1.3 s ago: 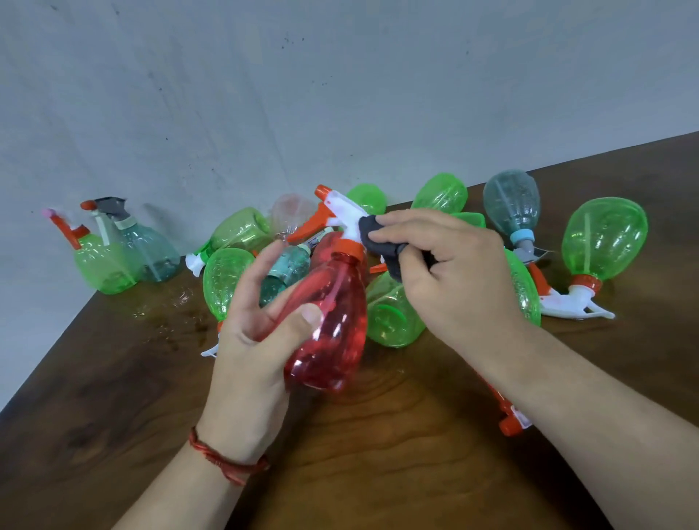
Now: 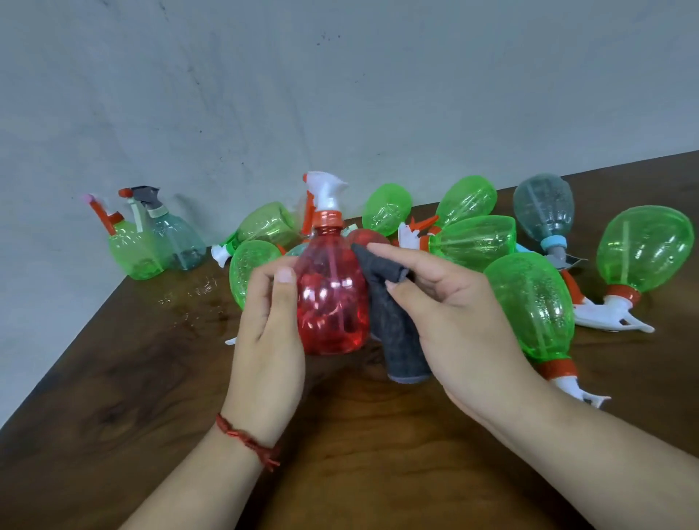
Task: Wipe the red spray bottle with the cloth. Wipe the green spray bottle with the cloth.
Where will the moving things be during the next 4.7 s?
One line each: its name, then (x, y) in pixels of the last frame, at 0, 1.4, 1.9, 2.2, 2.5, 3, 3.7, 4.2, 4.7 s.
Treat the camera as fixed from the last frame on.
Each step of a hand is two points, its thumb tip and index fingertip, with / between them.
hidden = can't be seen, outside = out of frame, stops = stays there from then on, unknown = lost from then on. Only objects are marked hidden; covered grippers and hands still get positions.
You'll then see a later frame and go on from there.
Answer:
red spray bottle with white and orange trigger: (331, 286) (360, 340) (349, 332) (342, 327) (335, 322) (284, 284) (193, 236) (162, 285) (160, 284)
dark grey cloth: (393, 317) (378, 225) (390, 227) (411, 252) (405, 261) (352, 339) (337, 304) (253, 243) (210, 237)
green spray bottle with white and green trigger: (263, 227) (263, 227) (263, 227) (263, 227) (263, 227) (263, 227) (263, 227) (263, 227) (238, 247)
left hand: (288, 267)/(310, 260) (367, 327)/(359, 251) unknown
right hand: (394, 282)/(372, 248) (410, 251)/(375, 223) (425, 252)/(389, 227) (429, 247)/(401, 217) (417, 255)/(393, 229) (371, 326)/(328, 296) (344, 283)/(310, 248) (245, 220)/(210, 213) (219, 233)/(212, 241)

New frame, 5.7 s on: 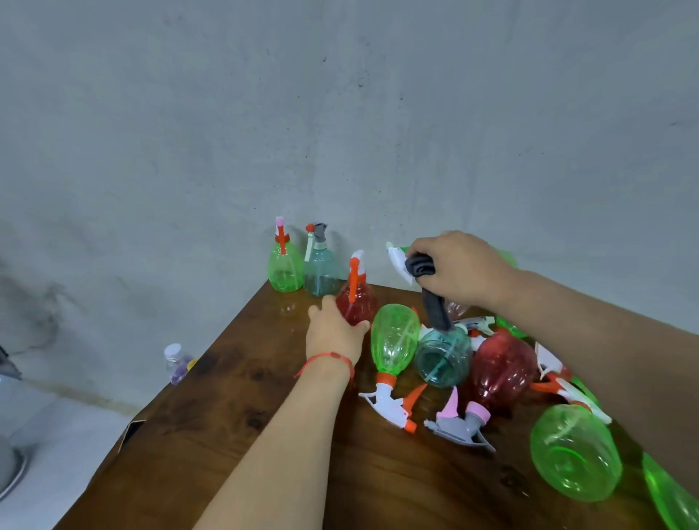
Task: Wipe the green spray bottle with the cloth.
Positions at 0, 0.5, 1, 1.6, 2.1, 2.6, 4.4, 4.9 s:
red spray bottle with white and orange trigger: (356, 298) (358, 267) (359, 274) stops
dark grey cloth: (428, 286) (451, 302) (498, 321) (620, 319) outside outside (528, 451) (559, 456)
green spray bottle with white and green trigger: (481, 262) (424, 285) (477, 344) (551, 429) (480, 477) (458, 457) (451, 391) (469, 410)
left hand: (368, 323)/(341, 307) (373, 293)/(340, 279) (471, 349)/(483, 291) (585, 377)/(562, 317) (517, 441)/(498, 412) outside/(461, 428) (510, 489)/(477, 363) (511, 500)/(496, 373)
right hand: (425, 275)/(411, 262) (452, 307)/(433, 286) (490, 333)/(466, 304) (581, 332)/(578, 295) (698, 426)/(684, 368) outside (548, 454)/(514, 441) (570, 455)/(535, 436)

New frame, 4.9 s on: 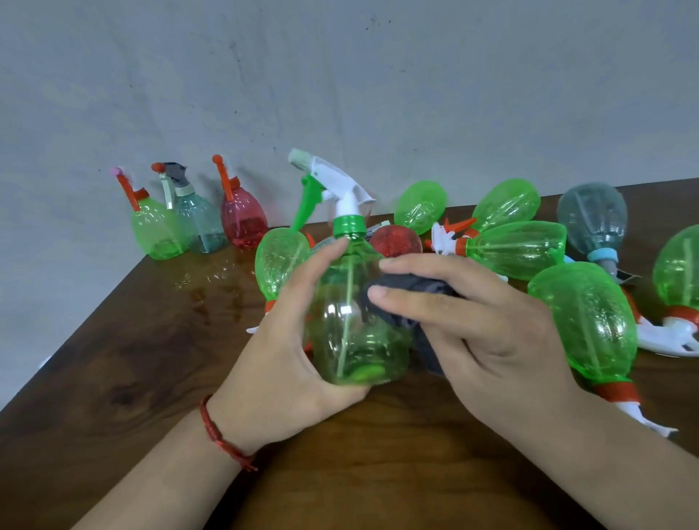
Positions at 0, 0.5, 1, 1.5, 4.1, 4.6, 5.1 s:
dark grey cloth: (410, 301) (420, 284) (387, 323) (436, 287) (415, 312) (411, 316) (431, 288)
green spray bottle with white and green trigger: (356, 306) (375, 329) (326, 285) (390, 332) (348, 302) (345, 295) (383, 322)
left hand: (386, 371)/(345, 243) (394, 390)/(364, 256) (375, 342)/(307, 231) (409, 408)/(376, 268) (394, 370)/(336, 247) (391, 360)/(335, 240) (418, 407)/(371, 276)
right hand: (424, 298)/(378, 286) (438, 280)/(396, 253) (414, 319)/(363, 316) (439, 274)/(410, 247) (433, 300)/(387, 288) (428, 301)/(382, 291) (435, 275)/(402, 256)

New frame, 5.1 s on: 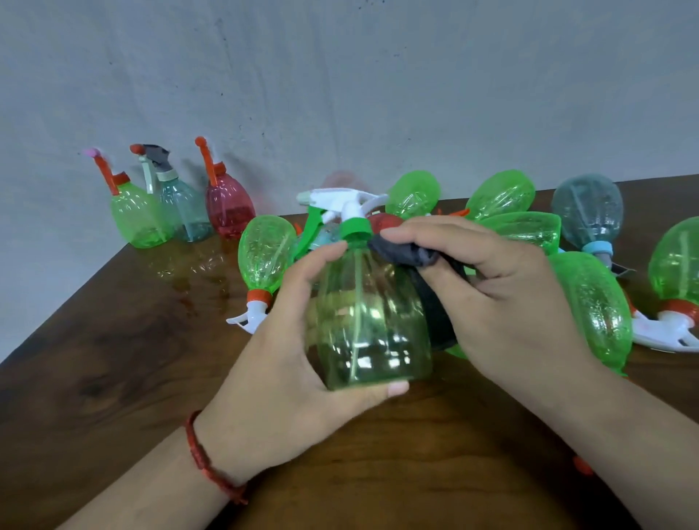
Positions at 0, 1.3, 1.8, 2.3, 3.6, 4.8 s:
dark grey cloth: (417, 273) (397, 309) (418, 250) (408, 292) (398, 315) (376, 319)
green spray bottle with white and green trigger: (366, 309) (306, 273) (323, 282) (341, 292) (304, 265) (305, 271)
left hand: (401, 399)/(355, 261) (361, 328)/(286, 210) unknown
right hand: (422, 260)/(387, 237) (410, 287)/(362, 275) (425, 250)/(405, 210) (423, 274)/(375, 252) (414, 285)/(362, 276) (404, 296)/(353, 286)

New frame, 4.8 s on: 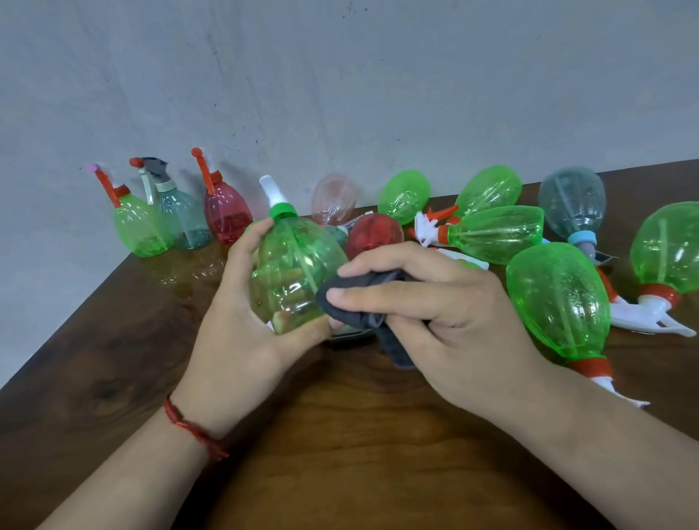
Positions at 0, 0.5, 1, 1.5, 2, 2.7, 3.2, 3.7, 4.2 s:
dark grey cloth: (366, 313) (406, 245) (396, 275) (398, 294) (408, 262) (399, 294) (400, 255) (377, 309) (399, 253)
green spray bottle with white and green trigger: (298, 271) (358, 307) (347, 300) (330, 289) (367, 312) (334, 290) (365, 317) (300, 274) (361, 316)
left hand: (349, 328)/(288, 219) (383, 404)/(348, 254) (383, 374)/(327, 243) (373, 361)/(316, 230) (395, 395)/(348, 243) (378, 361)/(320, 232) (392, 406)/(352, 253) (350, 325)/(287, 222) (379, 391)/(345, 262)
right hand: (391, 290)/(342, 283) (413, 247)/(396, 208) (414, 267)/(372, 251) (410, 268)/(371, 250) (414, 256)/(391, 231) (415, 266)/(378, 241) (415, 260)/(386, 233) (406, 289)/(355, 272) (421, 261)/(391, 225)

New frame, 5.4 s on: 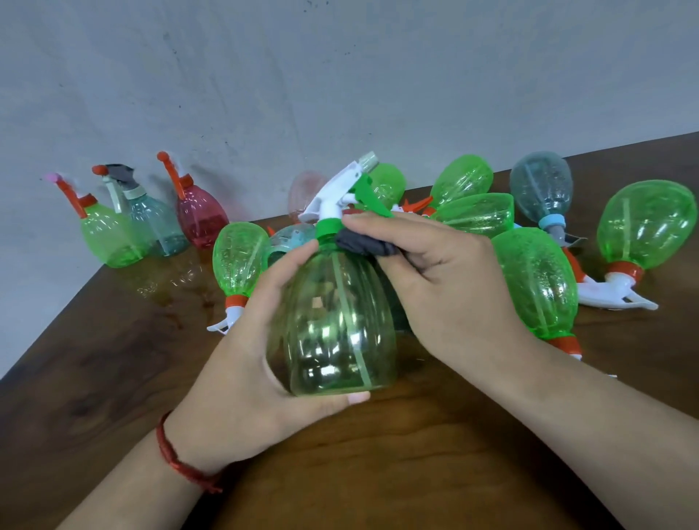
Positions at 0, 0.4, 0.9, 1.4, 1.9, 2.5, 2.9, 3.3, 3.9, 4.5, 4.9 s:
dark grey cloth: (371, 248) (356, 304) (382, 264) (351, 306) (376, 286) (373, 272) (370, 294) (379, 296) (365, 305) (319, 296) (329, 329)
green spray bottle with white and green trigger: (336, 313) (279, 276) (330, 310) (282, 281) (308, 292) (321, 301) (299, 285) (305, 282) (272, 266) (256, 269) (246, 262)
left hand: (369, 394)/(321, 248) (329, 327)/(256, 227) (361, 373)/(310, 248) (331, 332)/(273, 227) (348, 340)/(289, 233) (362, 369)/(308, 241) (329, 337)/(278, 231) (346, 334)/(278, 233) (264, 270)/(233, 221) (254, 258)/(279, 252) (236, 255)/(276, 236)
right hand: (389, 253)/(355, 218) (383, 279)/(334, 260) (390, 259)/(357, 221) (372, 283)/(321, 266) (383, 264)/(347, 224) (386, 262)/(346, 233) (380, 269)/(345, 230) (376, 268)/(354, 229) (376, 281)/(337, 251) (352, 295)/(298, 298) (332, 307)/(313, 282)

